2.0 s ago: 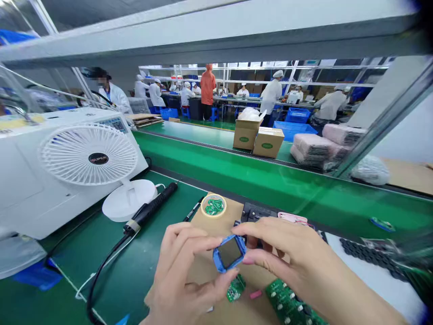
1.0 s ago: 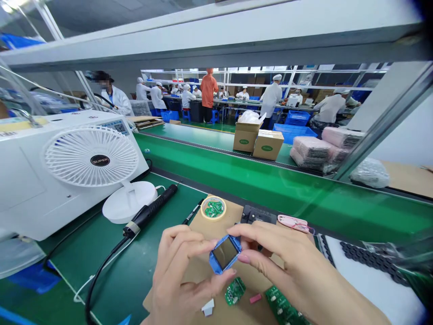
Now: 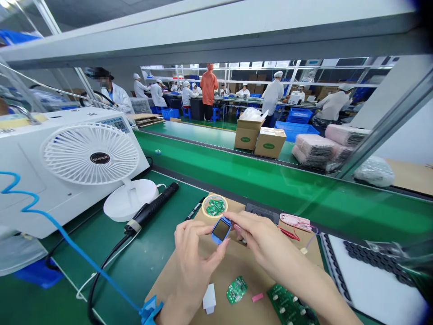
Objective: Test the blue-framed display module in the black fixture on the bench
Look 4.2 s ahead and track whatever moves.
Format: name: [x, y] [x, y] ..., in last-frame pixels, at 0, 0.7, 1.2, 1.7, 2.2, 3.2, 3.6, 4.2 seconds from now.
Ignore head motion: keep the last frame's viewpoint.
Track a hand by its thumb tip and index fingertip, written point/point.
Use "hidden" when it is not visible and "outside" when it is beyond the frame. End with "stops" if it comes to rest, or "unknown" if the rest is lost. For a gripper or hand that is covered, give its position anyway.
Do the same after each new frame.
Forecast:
blue-framed display module: [221, 230] [200, 248] stops
blue-framed display module: [158, 151] [158, 151] [158, 151] [158, 151] [158, 151] [221, 171] [260, 183] [252, 219]
left hand: [219, 233]/[212, 234] [200, 254]/[194, 250] [226, 261]/[231, 261] [213, 251]/[212, 249] [197, 208]/[193, 203] [207, 157]/[204, 156] [253, 194]/[257, 172] [256, 204]/[256, 203]
right hand: [242, 229]/[220, 226] [267, 217]/[253, 206] [286, 225]/[270, 209] [333, 218]/[313, 199] [321, 225]/[301, 205] [278, 240]/[260, 216] [253, 197]/[249, 178] [258, 230]/[253, 217]

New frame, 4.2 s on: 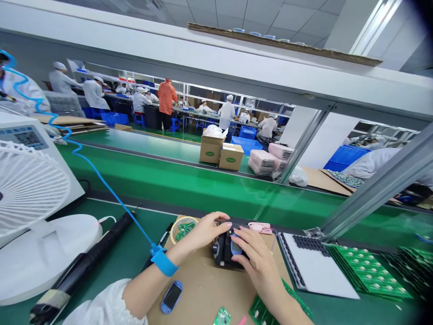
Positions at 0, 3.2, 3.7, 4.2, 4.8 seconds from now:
blue-framed display module: [172, 296] hidden [172, 303] [188, 279] [247, 233]
blue-framed display module: [235, 246] hidden [292, 195] stops
left hand: [232, 225]/[230, 222] [182, 292]/[170, 280] [184, 306]/[177, 281] [194, 279]/[189, 271] [256, 242]/[245, 225]

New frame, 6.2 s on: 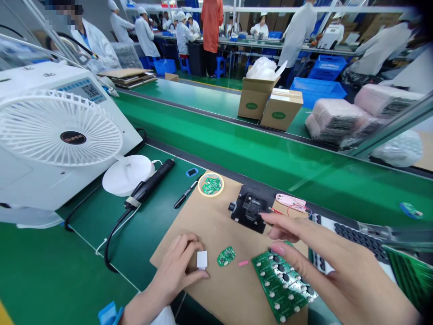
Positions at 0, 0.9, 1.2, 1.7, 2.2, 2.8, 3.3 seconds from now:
small white rectangular sheet: [202, 260] [184, 180] stops
left hand: [210, 276]/[203, 255] [187, 180]/[180, 175] [221, 234]/[215, 225] [221, 259]/[228, 253] [233, 259]/[234, 261] [193, 175]/[186, 179] [175, 180]/[169, 174]
right hand: [283, 245]/[265, 221] [292, 246]/[272, 222] [302, 237]/[280, 218] [301, 241]/[278, 220] [300, 245]/[278, 223] [300, 245]/[274, 221] [291, 249]/[271, 222]

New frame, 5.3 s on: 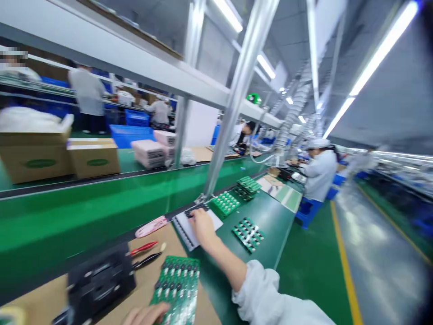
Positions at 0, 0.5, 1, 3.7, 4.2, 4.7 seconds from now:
right hand: [193, 219]/[190, 217] [193, 215]/[192, 215] [193, 231]/[196, 236] unknown

